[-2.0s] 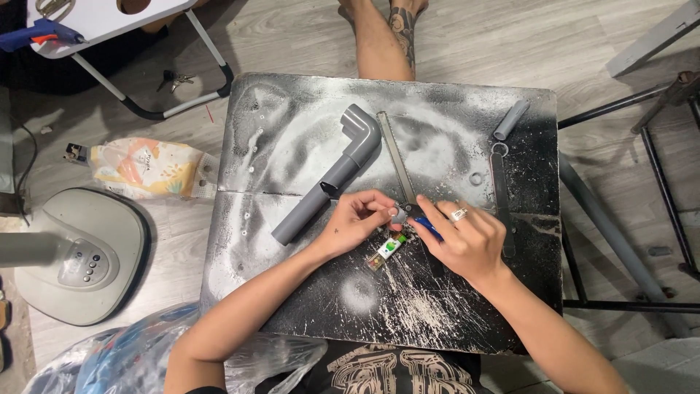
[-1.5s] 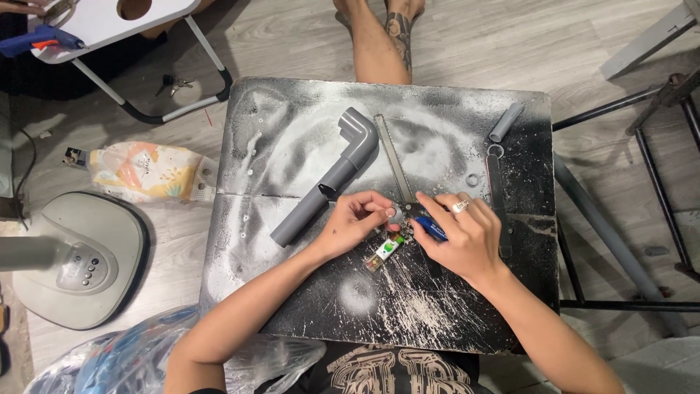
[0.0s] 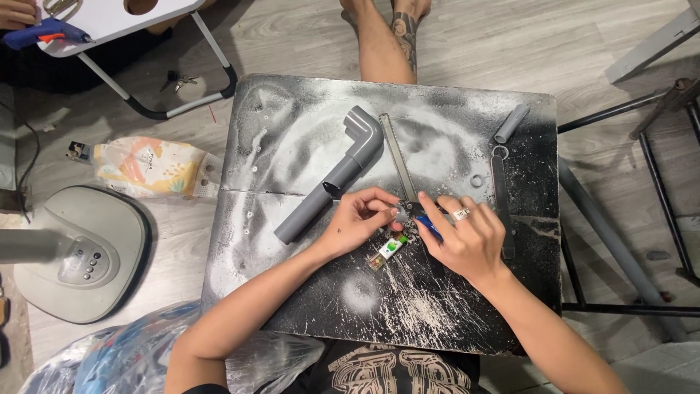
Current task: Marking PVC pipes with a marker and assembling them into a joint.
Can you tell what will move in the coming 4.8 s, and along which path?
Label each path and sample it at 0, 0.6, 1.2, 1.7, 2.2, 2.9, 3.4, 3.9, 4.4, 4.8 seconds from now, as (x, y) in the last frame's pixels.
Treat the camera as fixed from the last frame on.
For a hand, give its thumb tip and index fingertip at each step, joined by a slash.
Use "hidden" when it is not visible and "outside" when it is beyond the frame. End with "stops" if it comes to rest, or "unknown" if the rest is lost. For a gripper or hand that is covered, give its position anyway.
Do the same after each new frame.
blue-handled cutting pliers: (425, 224) (424, 221) (426, 223) (423, 222) (443, 214) (463, 195) stops
small curved gray PVC piece: (400, 216) (402, 218) (403, 218) (402, 218) (401, 215) (402, 212) (403, 211) (404, 209) (413, 208) hidden
left hand: (398, 215)/(404, 203) (399, 217)/(403, 208) (399, 217)/(404, 207) (399, 215)/(404, 205) (398, 213)/(403, 203) (394, 210)/(407, 200) (394, 210)/(406, 197) (394, 210)/(405, 193) (394, 213)/(410, 196) (388, 202)/(401, 189)
right hand: (419, 217)/(423, 197) (419, 216)/(424, 198) (419, 217)/(425, 197) (419, 220)/(423, 200) (430, 209)/(438, 192) (449, 196)/(454, 180) (445, 201)/(442, 194) (429, 215)/(426, 201) (421, 218)/(420, 218) (468, 176)/(468, 175)

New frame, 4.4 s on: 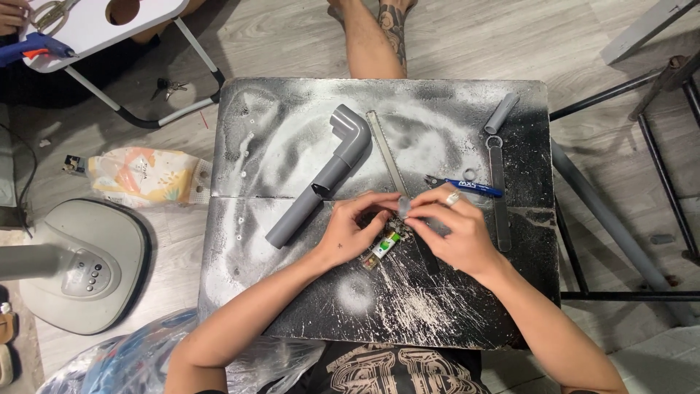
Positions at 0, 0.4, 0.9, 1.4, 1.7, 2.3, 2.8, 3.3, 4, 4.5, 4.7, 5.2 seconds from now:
small curved gray PVC piece: (404, 206) hidden hidden hidden hidden (402, 219) (401, 225) (403, 220) (418, 206) (430, 198) stops
left hand: (385, 212)/(400, 193) (378, 201)/(390, 187) (380, 200)/(384, 180) (368, 198)/(381, 185) (375, 200)/(381, 191) (401, 231)/(400, 207) (400, 231)/(399, 214) (402, 229)/(400, 206) (389, 212)/(396, 213) (386, 210)/(392, 208) stops
right hand: (413, 215)/(411, 215) (457, 170)/(457, 169) (450, 169)/(453, 170) (452, 166)/(455, 169) (440, 179)/(443, 175) (404, 230)/(408, 195) (399, 232)/(404, 214) (402, 227)/(407, 209) (418, 208)/(416, 192) (428, 202)/(430, 182) stops

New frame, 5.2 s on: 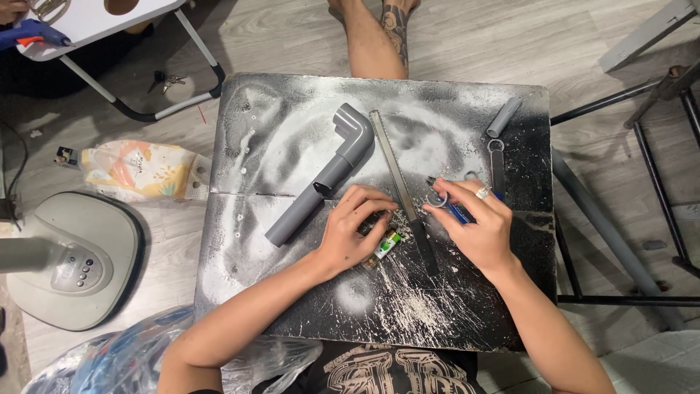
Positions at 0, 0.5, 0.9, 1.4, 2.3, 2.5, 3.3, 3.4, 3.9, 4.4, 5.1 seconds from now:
gray PVC pipe with elbow: (332, 174) (332, 174) (332, 174) (334, 175) (379, 192) (385, 194) (397, 206) stops
small curved gray PVC piece: (437, 198) (439, 201) (430, 205) (441, 198) (419, 213) (423, 212) (417, 220) (413, 222) (405, 229) stops
left hand: (388, 210)/(394, 206) (388, 209)/(394, 206) (361, 195)/(379, 188) (336, 186)/(318, 163) (378, 217)/(375, 173) (385, 226)/(379, 177) (405, 249)/(391, 188) (407, 252)/(392, 191) (411, 247)/(392, 198) stops
right hand: (428, 202)/(435, 180) (429, 203)/(432, 186) (426, 211)/(428, 187) (436, 202)/(441, 182) (410, 223)/(410, 193) (416, 220)/(418, 194) (412, 229)/(412, 208) (410, 230)/(405, 212) (405, 231)/(398, 225) (404, 228)/(397, 230) (395, 231)/(407, 222)

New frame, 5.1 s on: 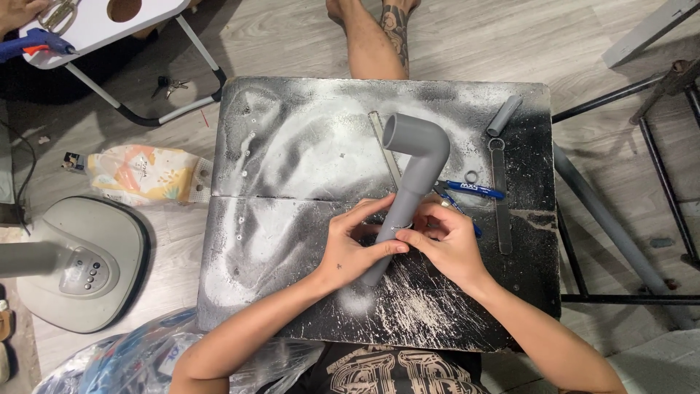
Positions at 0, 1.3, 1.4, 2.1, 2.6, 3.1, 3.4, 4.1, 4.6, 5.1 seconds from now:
small curved gray PVC piece: (401, 228) (417, 234) (418, 235) (417, 237) (420, 226) (417, 228) (416, 229) (406, 232) (407, 228) (404, 234)
left hand: (413, 249)/(395, 195) (407, 244)/(402, 191) (406, 245)/(402, 192) (407, 244)/(402, 191) (404, 235)/(394, 182) (407, 238)/(398, 184) (411, 246)/(406, 192) (399, 231)/(402, 189) stops
right hand: (397, 232)/(409, 223) (412, 236)/(426, 228) (414, 238)/(427, 230) (412, 240)/(417, 223) (425, 227)/(425, 231) (429, 221)/(424, 238) (427, 221)/(421, 233) (406, 237)/(403, 232) (412, 236)/(410, 232) (407, 236)/(403, 234)

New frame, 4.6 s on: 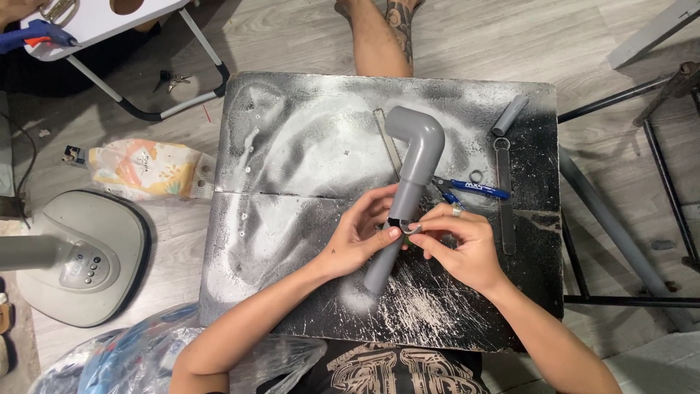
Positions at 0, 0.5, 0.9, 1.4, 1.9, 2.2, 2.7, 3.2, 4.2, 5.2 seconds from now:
gray PVC pipe with elbow: (404, 204) (404, 206) (401, 206) (402, 206) (402, 205) (406, 202) (408, 204) (410, 209) (380, 184) (401, 202)
small curved gray PVC piece: (409, 228) (407, 234) (402, 233) (404, 234) (404, 231) (400, 223) (410, 229) (404, 250) (420, 233) (406, 230)
left hand: (400, 231)/(400, 184) (399, 229)/(400, 185) (396, 229)/(399, 184) (400, 229)/(401, 184) (401, 232)/(398, 183) (403, 233)/(400, 183) (403, 232)/(404, 183) (399, 231)/(406, 188) (348, 184)/(362, 193) (393, 240)/(395, 187)
right hand: (414, 236)/(412, 232) (409, 236)/(406, 234) (411, 238)/(409, 232) (409, 237)/(409, 233) (409, 232)/(409, 233) (414, 225)/(407, 227) (427, 230)/(421, 232) (424, 245)/(413, 247) (434, 231)/(427, 235) (410, 240)/(417, 217)

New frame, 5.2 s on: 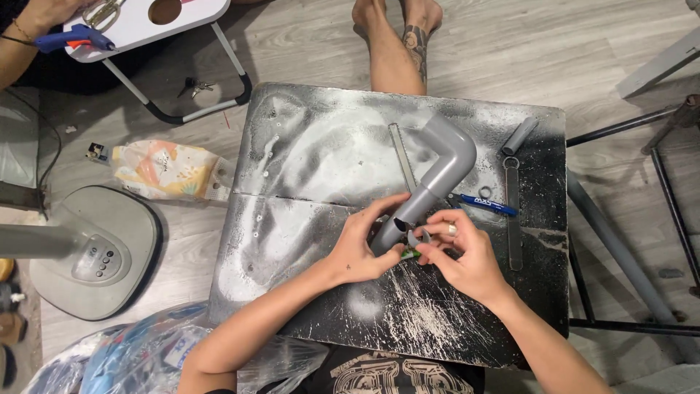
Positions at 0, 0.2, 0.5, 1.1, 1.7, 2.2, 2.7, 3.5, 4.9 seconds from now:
gray PVC pipe with elbow: (413, 208) (413, 210) (416, 213) (420, 219) (413, 209) (411, 193) (384, 187) (389, 195) (398, 194)
left hand: (404, 245)/(408, 193) (408, 245)/(408, 195) (417, 245)/(413, 201) (413, 240)/(415, 207) (408, 238)/(405, 197) (400, 219)/(407, 181) (376, 212)/(381, 175) (380, 215)/(385, 184) (384, 207)/(384, 181)
right hand: (420, 246)/(428, 224) (420, 246)/(417, 228) (421, 240)/(420, 223) (416, 237)/(440, 194) (419, 239)/(438, 194) (458, 246)/(467, 207) (450, 225)/(461, 192) (443, 237)/(454, 200) (440, 244)/(446, 205)

